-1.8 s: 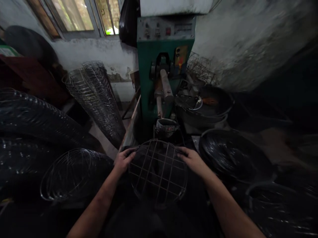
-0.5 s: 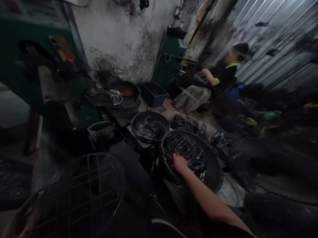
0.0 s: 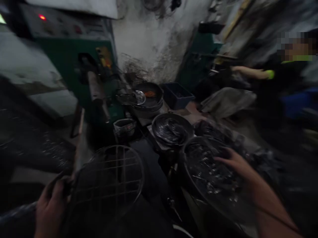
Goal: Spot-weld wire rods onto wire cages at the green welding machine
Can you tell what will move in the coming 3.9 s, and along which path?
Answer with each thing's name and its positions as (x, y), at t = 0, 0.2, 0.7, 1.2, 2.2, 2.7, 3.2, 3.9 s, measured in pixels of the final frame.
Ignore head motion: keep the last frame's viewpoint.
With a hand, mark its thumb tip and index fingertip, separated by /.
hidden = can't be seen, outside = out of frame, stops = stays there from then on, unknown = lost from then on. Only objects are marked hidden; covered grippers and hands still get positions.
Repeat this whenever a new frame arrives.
round wire cage: hidden (110, 183) (109, 182) (111, 183) (110, 177) (111, 179) (112, 180) (112, 181)
thin wire ring: hidden hidden (113, 188) (113, 189) (111, 178) (111, 180) (112, 181) (112, 183)

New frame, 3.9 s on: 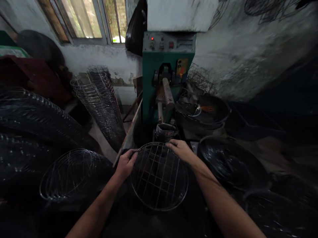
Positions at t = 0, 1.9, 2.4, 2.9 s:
left hand: (138, 153)/(140, 152) (162, 161)/(154, 141) (163, 162)/(155, 142) unknown

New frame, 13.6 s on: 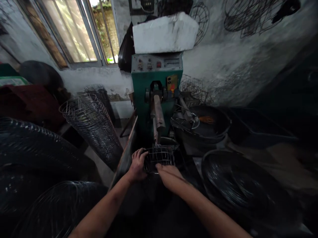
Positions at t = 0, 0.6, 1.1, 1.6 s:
round wire cage: (159, 160) (161, 157) (162, 153) (162, 154)
left hand: (149, 172)/(148, 152) (153, 169)/(150, 150) (156, 164)/(152, 145) (156, 162)/(152, 144)

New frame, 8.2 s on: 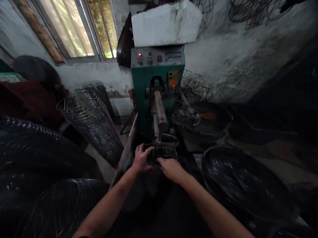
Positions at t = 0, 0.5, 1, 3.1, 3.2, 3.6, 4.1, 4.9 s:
round wire cage: (161, 154) (163, 149) (163, 150) hidden (155, 146) (159, 154) (163, 154) (162, 151)
bunch of short wire rods: hidden hidden hidden (184, 180) (177, 174) (158, 165) (162, 164) hidden
left hand: (156, 167)/(153, 147) (159, 160)/(154, 142) (160, 159)/(155, 140) unknown

